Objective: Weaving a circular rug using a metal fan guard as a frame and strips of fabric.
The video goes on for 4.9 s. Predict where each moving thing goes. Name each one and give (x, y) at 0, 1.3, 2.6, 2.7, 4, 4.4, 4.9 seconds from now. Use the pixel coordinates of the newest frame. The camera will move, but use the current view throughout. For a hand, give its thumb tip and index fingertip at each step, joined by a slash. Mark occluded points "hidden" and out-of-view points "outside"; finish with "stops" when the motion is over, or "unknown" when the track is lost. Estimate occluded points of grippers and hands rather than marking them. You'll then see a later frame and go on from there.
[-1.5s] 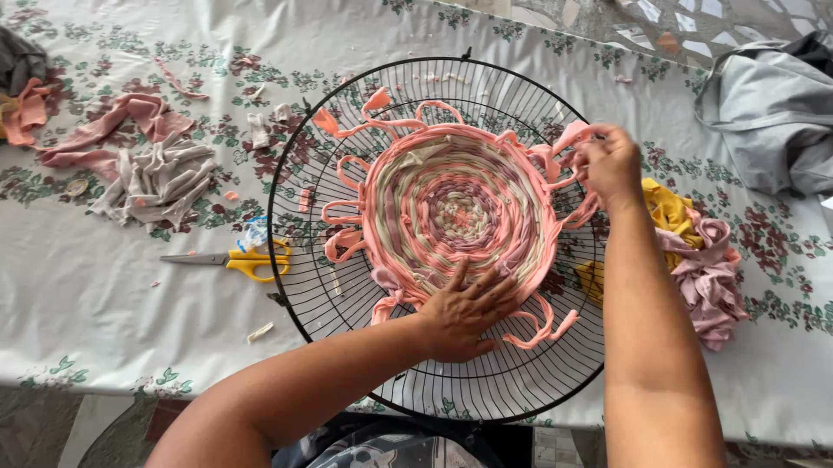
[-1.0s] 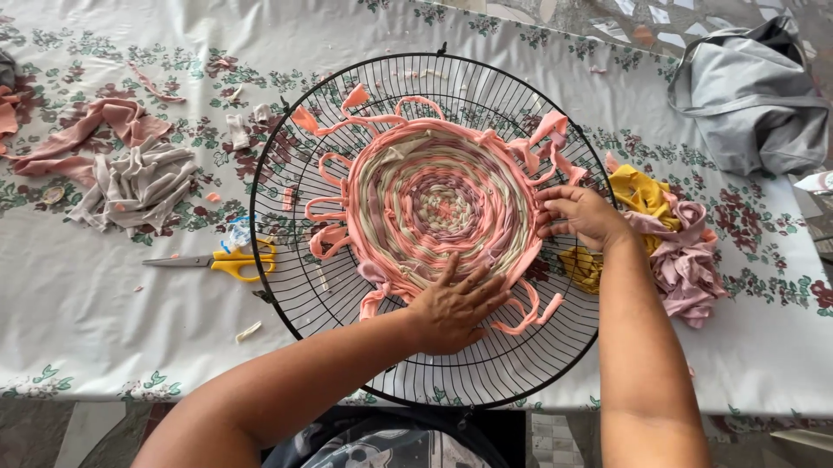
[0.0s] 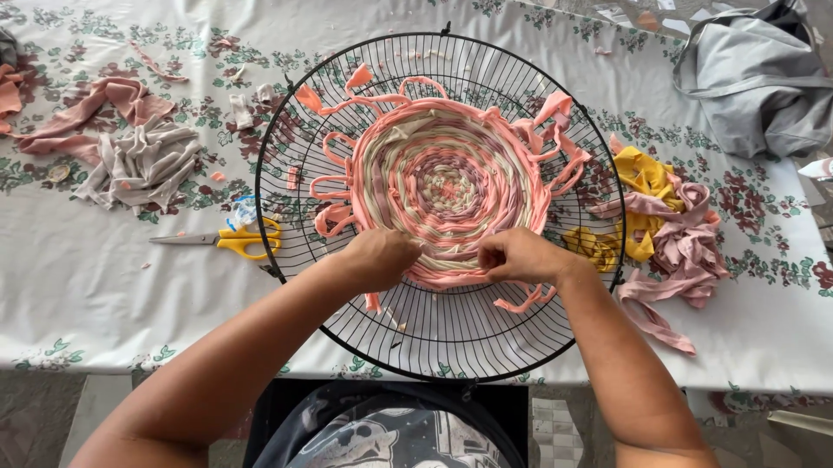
left hand: (398, 272)/(402, 264) (378, 275)/(386, 266) (391, 272)/(396, 266) (390, 272)/(399, 263) (387, 268)/(399, 247) (381, 267)/(395, 252) (389, 270)/(392, 273)
right hand: (490, 284)/(488, 272) (412, 295)/(412, 279) (428, 250)/(415, 243) (431, 242)/(420, 235) (411, 271)/(407, 267) (402, 277)/(398, 270) (401, 285)/(405, 274)

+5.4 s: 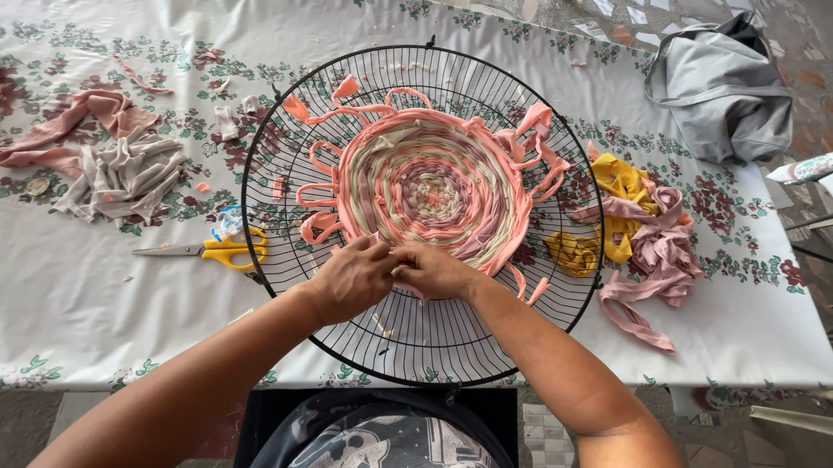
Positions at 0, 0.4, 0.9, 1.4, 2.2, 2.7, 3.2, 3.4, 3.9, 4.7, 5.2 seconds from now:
left hand: (386, 277)/(385, 282) (372, 310)/(373, 302) (398, 281)/(398, 278) (393, 283)/(393, 278) (404, 280)/(410, 263) (403, 273)/(391, 278) (402, 274)/(394, 276) (395, 272)/(390, 277) (391, 273)/(377, 274) (380, 282)/(372, 281) (358, 271)/(354, 270)
right hand: (395, 278)/(394, 279) (399, 275)/(389, 273) (401, 312)/(396, 308) (423, 309)/(410, 308) (410, 274)/(407, 269) (415, 278)/(407, 279) (412, 276)/(406, 272) (410, 272)/(407, 272) (404, 283)/(403, 280) (407, 293)/(410, 279) (413, 292)/(416, 284)

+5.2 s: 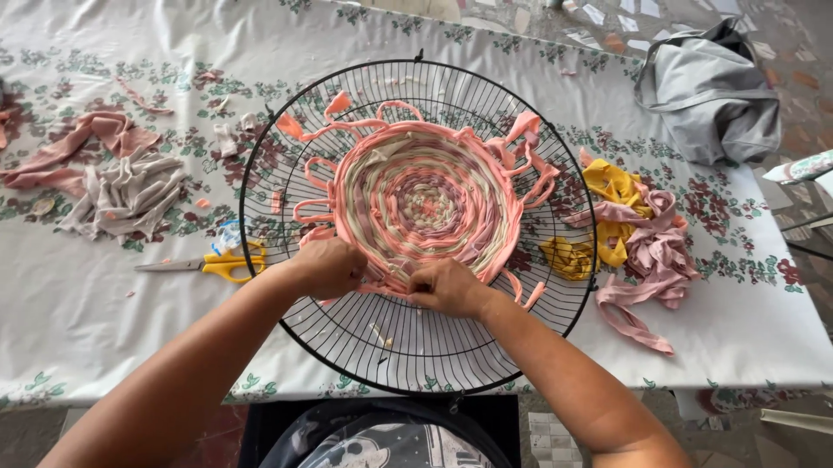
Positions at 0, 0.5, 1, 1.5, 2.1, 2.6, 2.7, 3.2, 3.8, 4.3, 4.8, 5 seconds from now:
left hand: (355, 283)/(352, 283) (347, 280)/(345, 279) (355, 272)/(400, 241) (356, 256)/(391, 240) (364, 269)/(366, 266) (356, 256)/(377, 252) (342, 250)/(375, 233) (345, 264)/(353, 268) (346, 267)/(352, 274) (346, 255)/(353, 247) (359, 263)/(363, 262) (357, 265)/(358, 265)
right hand: (411, 304)/(413, 295) (408, 306)/(408, 299) (463, 237)/(455, 215) (459, 239)/(467, 232) (447, 285)/(428, 272) (453, 297)/(435, 287) (456, 287)/(440, 281) (465, 302)/(450, 300) (446, 291)/(439, 287) (381, 272)/(384, 265) (396, 258)/(387, 247) (401, 259)/(391, 245)

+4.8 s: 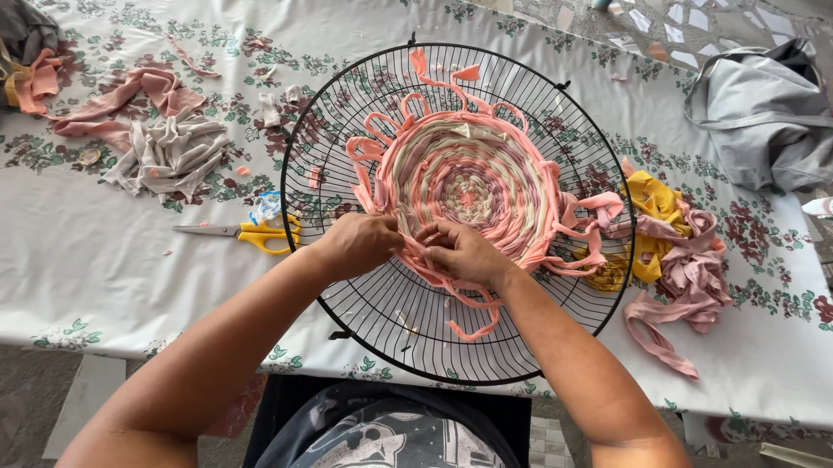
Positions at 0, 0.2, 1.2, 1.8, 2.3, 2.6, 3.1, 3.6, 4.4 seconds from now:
round woven fabric rug: (469, 199) (465, 199) (465, 198) (467, 201) (460, 191) (463, 189) (455, 185) (465, 196) (456, 193)
left hand: (387, 252)/(392, 251) (385, 253)/(386, 254) (403, 263)/(419, 251) (393, 258)/(419, 247) (384, 219)/(396, 218) (423, 268)/(431, 269) (375, 255)/(388, 265) (375, 194)/(367, 190) (378, 218)/(372, 217)
right hand: (426, 252)/(418, 239) (431, 253)/(421, 238) (454, 300)/(461, 293) (470, 312)/(466, 306) (457, 294)/(435, 275) (455, 283)/(437, 276) (448, 294)/(432, 284) (401, 301)/(401, 293) (377, 266)/(374, 257)

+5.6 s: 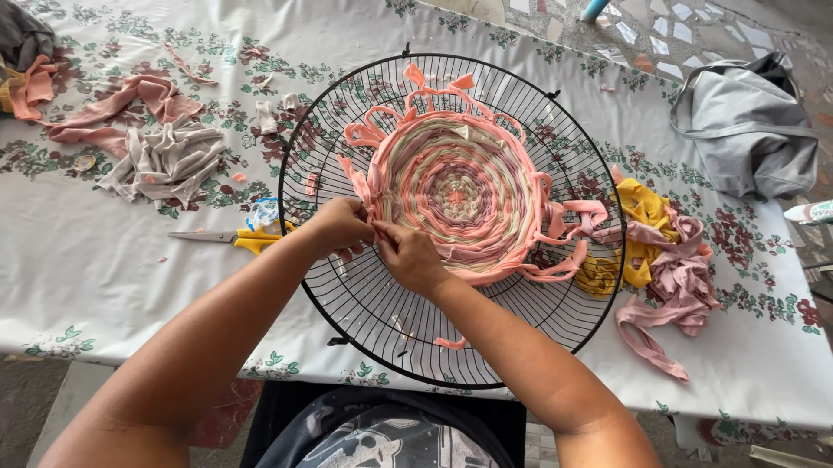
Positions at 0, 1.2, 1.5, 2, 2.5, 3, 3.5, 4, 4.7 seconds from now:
left hand: (373, 236)/(370, 226) (365, 272)/(366, 267) (368, 262)/(384, 252) (383, 257)/(392, 247) (393, 254)/(398, 250) (390, 247)/(402, 242) (394, 251)/(389, 248) (371, 246)/(372, 246) (367, 247)/(379, 248)
right hand: (379, 242)/(369, 223) (392, 247)/(389, 230) (409, 249)/(403, 239) (409, 265)/(402, 261) (404, 261)/(397, 255) (405, 254)/(400, 242) (398, 240)/(394, 227) (389, 261)/(387, 242) (432, 281)/(442, 271)

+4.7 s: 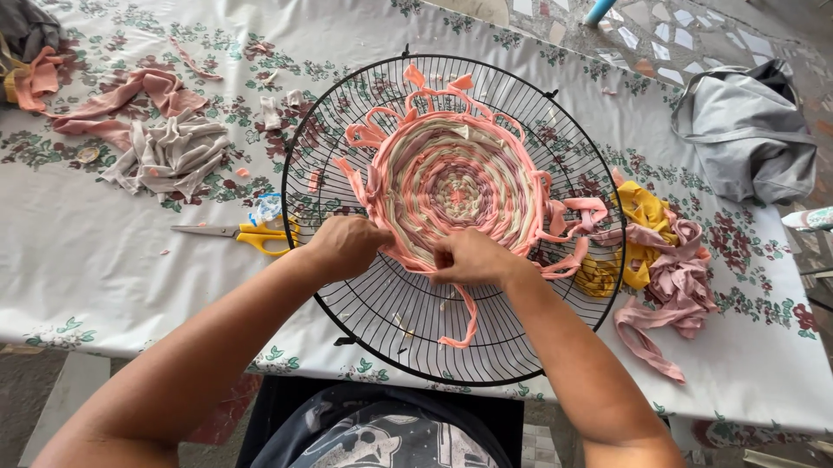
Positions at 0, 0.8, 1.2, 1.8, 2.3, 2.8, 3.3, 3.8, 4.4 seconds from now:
left hand: (370, 246)/(382, 247) (371, 250)/(380, 258) (370, 249)/(380, 258) (377, 261)/(383, 263) (368, 252)/(381, 255) stops
right hand: (434, 281)/(444, 271) (473, 299)/(475, 293) (495, 311)/(487, 300) (407, 291)/(411, 283) (406, 268)/(397, 250) (395, 262)/(402, 256) (397, 263)/(402, 257) (397, 265)/(400, 268) (402, 262)/(415, 259)

